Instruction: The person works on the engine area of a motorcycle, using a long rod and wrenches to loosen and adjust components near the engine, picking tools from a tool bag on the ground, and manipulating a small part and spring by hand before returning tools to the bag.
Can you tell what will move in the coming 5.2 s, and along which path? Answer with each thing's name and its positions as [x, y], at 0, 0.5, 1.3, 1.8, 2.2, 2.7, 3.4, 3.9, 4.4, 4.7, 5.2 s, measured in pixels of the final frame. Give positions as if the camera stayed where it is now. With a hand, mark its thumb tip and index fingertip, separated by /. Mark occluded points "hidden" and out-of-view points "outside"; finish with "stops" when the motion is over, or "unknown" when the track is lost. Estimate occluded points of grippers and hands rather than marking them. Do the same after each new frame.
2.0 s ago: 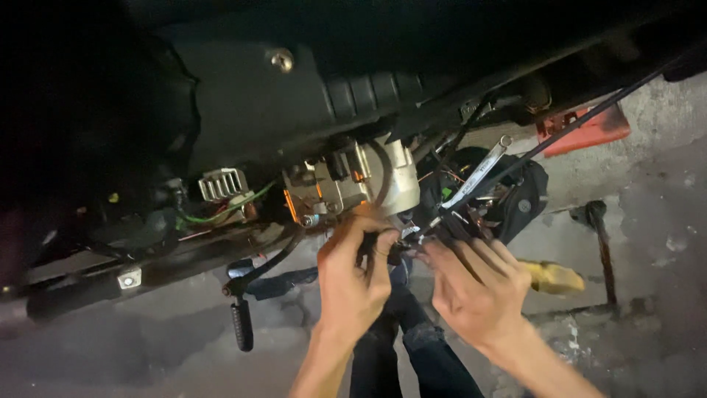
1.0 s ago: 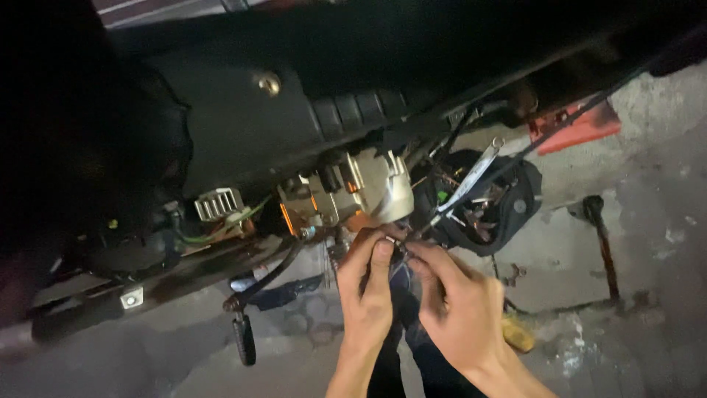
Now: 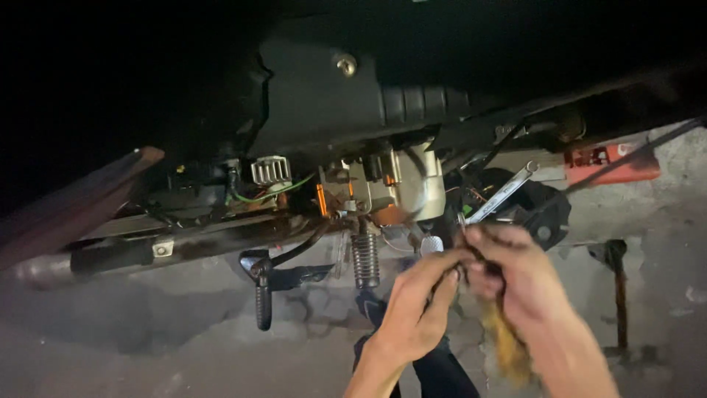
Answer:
yellow-handled screwdriver: [505, 341] [463, 358] [356, 285] [321, 261] [326, 238] [327, 247] stops
long black control cable: [577, 185] [547, 174] hidden hidden hidden hidden hidden hidden hidden hidden hidden
left hand: [446, 273]/[458, 256] [378, 291]/[384, 296] [388, 351]/[381, 327] [318, 252]/[311, 240] [322, 234]/[311, 225] [313, 243]/[304, 235] [331, 263]/[334, 260] [312, 187]/[291, 174] [281, 182]/[274, 179] [303, 211]/[288, 207] [451, 311]/[446, 290]
right hand: [477, 255]/[480, 237] [464, 285]/[456, 290] [397, 328]/[386, 321] [448, 325]/[449, 323] [446, 343]/[437, 345] [445, 313]/[446, 310] [421, 226]/[425, 217] [418, 231]/[425, 221] [421, 230]/[424, 220] [519, 147]/[535, 134] [579, 68]/[566, 60]

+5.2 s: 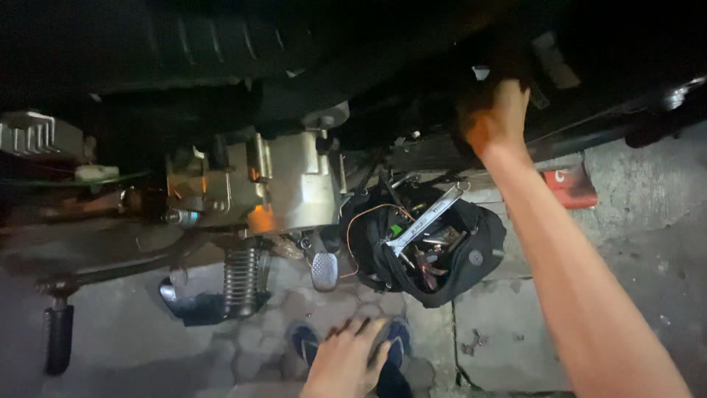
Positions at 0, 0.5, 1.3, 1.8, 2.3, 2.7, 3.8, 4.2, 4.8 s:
black fabric tool bag: [431, 249] [431, 249] [431, 249] [427, 248] [422, 242] [422, 232] stops
left hand: [380, 346]/[377, 320] [366, 347]/[370, 324] [374, 261]/[361, 240] [394, 291]/[395, 267] [381, 301]/[379, 275] [355, 306]/[351, 291] [301, 270]/[285, 250] [281, 238]/[293, 221] [289, 243]/[306, 231]
right hand: [504, 57]/[492, 49] [422, 233]/[430, 233] [396, 317]/[399, 293] [437, 293]/[448, 295] [427, 278]/[431, 269] [417, 253]/[416, 235] [447, 282]/[452, 260] [438, 295]/[440, 283] [434, 294]/[443, 286]

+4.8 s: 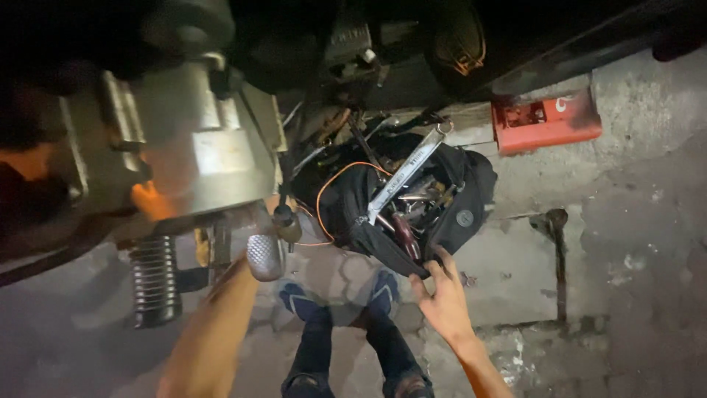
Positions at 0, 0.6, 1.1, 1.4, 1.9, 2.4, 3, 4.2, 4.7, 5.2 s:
large silver combination wrench: [407, 171] [407, 171] [407, 171] [407, 171] [407, 171] [407, 171] [407, 171] [376, 146] [331, 155] [334, 169]
black fabric tool bag: [409, 201] [409, 201] [393, 205] [399, 205] [396, 206] [390, 208] [390, 202] [392, 209] [387, 211] [397, 217]
dark red-handled screwdriver: [399, 229] [399, 229] [399, 229] [399, 229] [389, 232] hidden hidden [388, 247] [383, 245] [384, 256]
left hand: [246, 223]/[267, 207] [285, 244]/[274, 230] [379, 249]/[361, 225] [369, 257]/[359, 236] [393, 272]/[380, 251] [394, 247]/[366, 210] [387, 249]/[373, 220] [345, 200]/[333, 169] [329, 212]/[329, 203] [325, 242]/[325, 231]
right hand: [416, 278]/[426, 268] [370, 306]/[367, 270] [410, 285]/[412, 265] [425, 257]/[436, 235] [423, 251]/[434, 229] [401, 248]/[408, 232] [410, 235]/[420, 230] [429, 237]/[440, 229] [401, 255]/[422, 212] [418, 281]/[414, 272]

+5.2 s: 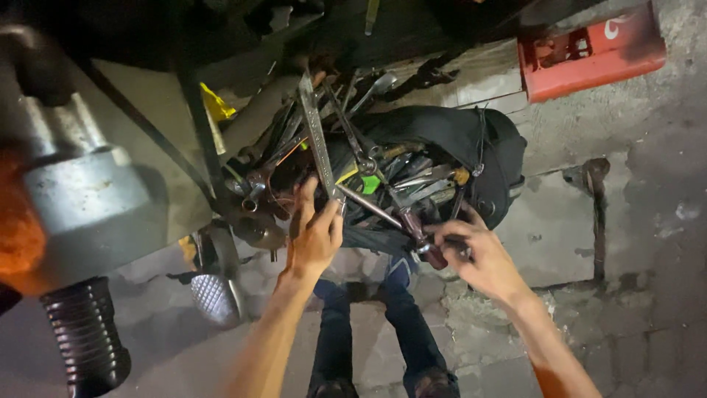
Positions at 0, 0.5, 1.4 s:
large silver combination wrench: [317, 138] [352, 128] [469, 243]
left hand: [337, 216]/[336, 204] [345, 221]/[350, 209] [360, 217]/[368, 197]
right hand: [446, 252]/[440, 242] [430, 243]/[436, 226] [423, 248]/[424, 217]

